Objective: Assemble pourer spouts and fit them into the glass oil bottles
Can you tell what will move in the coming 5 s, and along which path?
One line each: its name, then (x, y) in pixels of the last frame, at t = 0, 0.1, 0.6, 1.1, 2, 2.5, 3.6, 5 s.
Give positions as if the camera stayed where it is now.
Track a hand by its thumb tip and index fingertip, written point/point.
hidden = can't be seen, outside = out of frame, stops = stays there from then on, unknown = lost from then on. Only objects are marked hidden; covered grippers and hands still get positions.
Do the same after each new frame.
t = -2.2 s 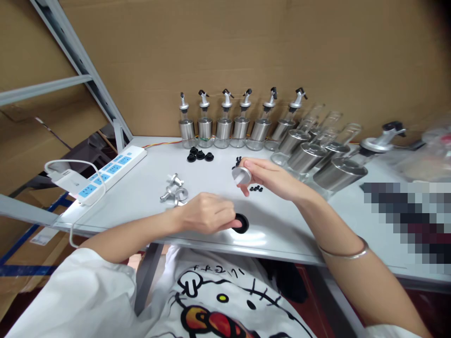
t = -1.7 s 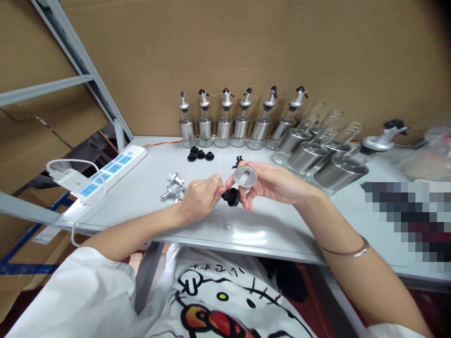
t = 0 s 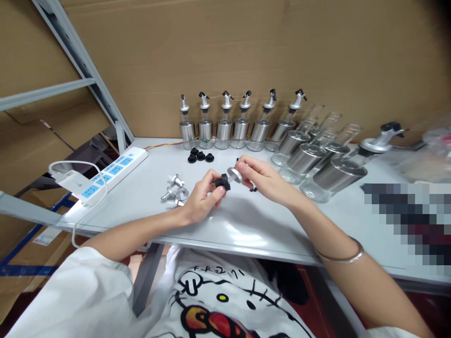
black ribbed stopper: (223, 182) (223, 183) (223, 184) (221, 181) (221, 182) (229, 179) (227, 183) (225, 191)
left hand: (226, 188)/(220, 187) (226, 188)/(220, 187) (226, 189)/(223, 187) (224, 187)/(223, 183) (227, 186)/(221, 186) (225, 180)/(221, 188) (229, 185)/(218, 178) (225, 197)/(214, 185)
right hand: (235, 163)/(244, 178) (235, 165)/(241, 180) (232, 175)/(237, 184) (233, 181)/(238, 190) (229, 180)/(234, 190) (234, 173)/(234, 173) (226, 188)/(222, 181) (229, 197)/(229, 190)

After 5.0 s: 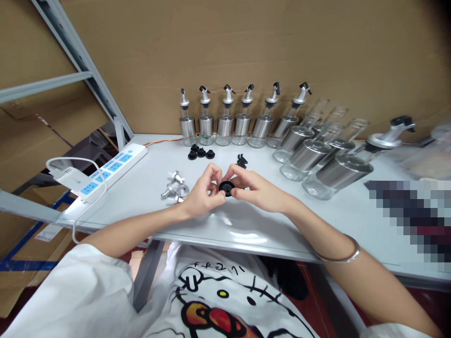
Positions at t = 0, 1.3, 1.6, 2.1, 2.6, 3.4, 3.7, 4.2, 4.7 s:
silver pourer spout body: hidden hidden hidden (226, 191) (227, 180) (229, 168) (229, 170) (237, 182) (240, 180)
black ribbed stopper: (226, 188) (228, 190) (228, 188) (226, 190) (226, 184) (228, 177) (228, 178) (237, 190) (237, 189)
left hand: (226, 195)/(215, 182) (228, 194)/(221, 180) (231, 190)/(223, 177) (226, 198)/(221, 182) (226, 189)/(218, 178) (233, 185)/(226, 171) (234, 187)/(228, 172) (238, 198)/(240, 185) (236, 196)/(245, 183)
right hand: (231, 194)/(230, 187) (235, 194)/(230, 185) (236, 193)/(231, 183) (231, 200)/(230, 187) (230, 194)/(230, 181) (232, 184)/(237, 173) (231, 182)/(236, 175) (256, 166)/(250, 167) (246, 173)/(241, 172)

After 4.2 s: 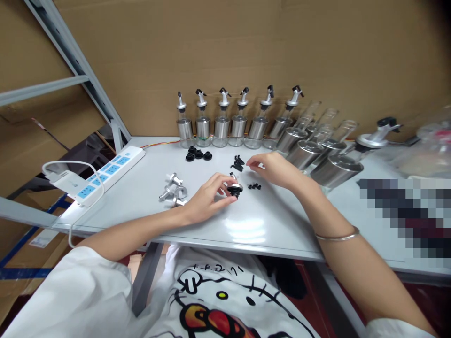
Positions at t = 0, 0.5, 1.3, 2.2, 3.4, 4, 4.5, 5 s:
silver pourer spout body: (234, 183) (237, 181) (234, 185) (231, 179) (229, 177) (228, 177) (230, 174) (226, 170)
black ribbed stopper: (235, 191) (234, 190) (232, 195) (231, 191) (230, 188) (229, 188) (229, 184) (226, 180)
black spout lever cap: (235, 167) (235, 170) (234, 175) (228, 167) (228, 166) (227, 167) (228, 164) (226, 163)
left hand: (236, 199)/(237, 186) (233, 197)/(242, 183) (236, 201)/(233, 188) (236, 198)/(224, 154) (232, 192)/(228, 158) (232, 193)/(227, 161) (232, 190)/(226, 162) (229, 186)/(223, 174)
right hand: (253, 167)/(247, 168) (243, 174)/(238, 173) (245, 173)/(244, 177) (233, 172)/(227, 167) (224, 184)/(234, 180) (225, 182)/(236, 184) (236, 163)/(233, 174) (232, 175)/(229, 181)

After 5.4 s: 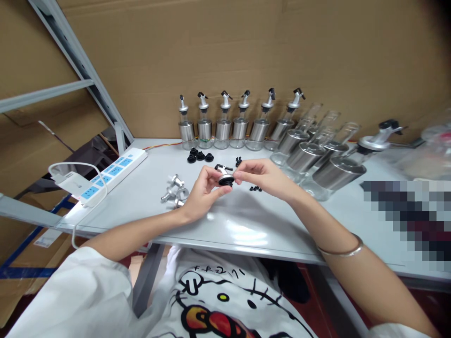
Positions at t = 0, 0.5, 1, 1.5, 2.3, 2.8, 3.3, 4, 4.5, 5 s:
silver pourer spout body: (225, 175) (227, 173) (227, 171) (226, 170) (231, 177) (241, 154) (324, 111) (334, 113) (270, 170) (263, 149)
black ribbed stopper: (226, 182) (228, 179) (228, 177) (226, 176) (230, 185) (241, 162) (314, 123) (321, 123) (261, 182) (251, 163)
black spout lever cap: (222, 167) (221, 165) (219, 163) (218, 161) (226, 165) (240, 143) (340, 97) (367, 96) (291, 157) (285, 140)
glass oil bottle with steel sleeve: (303, 158) (303, 158) (303, 158) (303, 158) (303, 158) (303, 158) (298, 160) (294, 143) (234, 204) (235, 210)
left hand: (232, 187)/(218, 179) (225, 176)/(223, 176) (226, 175)/(222, 174) (231, 184)/(233, 169) (231, 188)/(239, 178) (227, 185)/(236, 175) (231, 207)/(243, 198) (236, 200)/(222, 168) (241, 236)/(248, 194) (239, 244)/(240, 220)
right hand: (230, 177)/(235, 182) (230, 181)/(236, 182) (230, 178)/(236, 179) (231, 179)/(230, 172) (226, 186)/(237, 175) (237, 162)/(230, 159) (299, 129)/(307, 108) (308, 125)/(317, 105) (236, 185)/(257, 168) (238, 182)/(260, 142)

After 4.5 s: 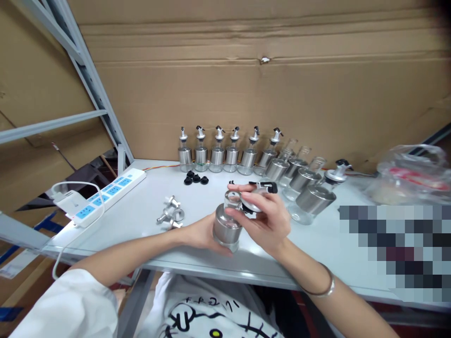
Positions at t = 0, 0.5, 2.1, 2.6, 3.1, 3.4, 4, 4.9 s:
silver pourer spout body: (254, 197) (248, 179) (236, 179) (238, 178) (238, 175) (237, 177) (231, 179) (236, 183)
black ribbed stopper: (247, 207) (240, 190) (234, 189) (235, 191) (236, 184) (235, 187) (230, 188) (235, 193)
black spout lever cap: (268, 188) (264, 174) (239, 171) (243, 169) (241, 168) (236, 168) (228, 172) (236, 172)
left hand: (233, 259)/(240, 216) (232, 267)/(233, 243) stops
right hand: (228, 208)/(242, 196) (230, 206)/(245, 175) (226, 202)/(226, 183) (227, 200)/(227, 184) (228, 191)/(228, 180) (228, 192)/(227, 184) (223, 198)/(224, 177) (229, 194)/(234, 188)

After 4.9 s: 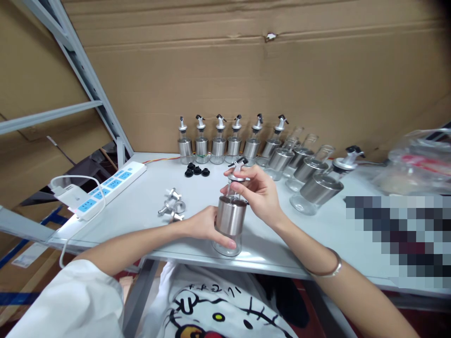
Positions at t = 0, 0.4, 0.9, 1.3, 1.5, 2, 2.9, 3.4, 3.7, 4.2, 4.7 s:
silver pourer spout body: (238, 173) (228, 168) (305, 132) (312, 141) (312, 142) (309, 144) (308, 147) stops
black ribbed stopper: (237, 184) (227, 178) (297, 143) hidden hidden hidden (303, 155) stops
black spout lever cap: (238, 161) (229, 158) (323, 117) (318, 130) (318, 133) (313, 136) stops
glass oil bottle with steel sleeve: (230, 218) (227, 212) (270, 167) (285, 172) (285, 173) stops
silver pourer spout body: (173, 193) (173, 193) (173, 193) (173, 193) (173, 193) (173, 193) (173, 193) (173, 193) (173, 192) (222, 211) (222, 222)
left hand: (237, 251)/(235, 231) (237, 241)/(236, 221) (233, 203)/(236, 199) (232, 205)/(236, 202) (233, 205)/(237, 203) (235, 206)/(236, 203) (230, 210)/(233, 196) (179, 188)/(185, 180) (170, 195)/(179, 191) (228, 220)/(220, 212) (236, 241)/(216, 230)
right hand: (231, 184)/(236, 179) (230, 186)/(225, 166) (286, 150)/(279, 150) (297, 155)/(283, 153) (298, 160)/(284, 153) (284, 163)/(286, 149) (232, 188)/(228, 192) (228, 251)/(204, 215) (229, 253)/(205, 215) (227, 252)/(209, 229) (228, 202)/(229, 213)

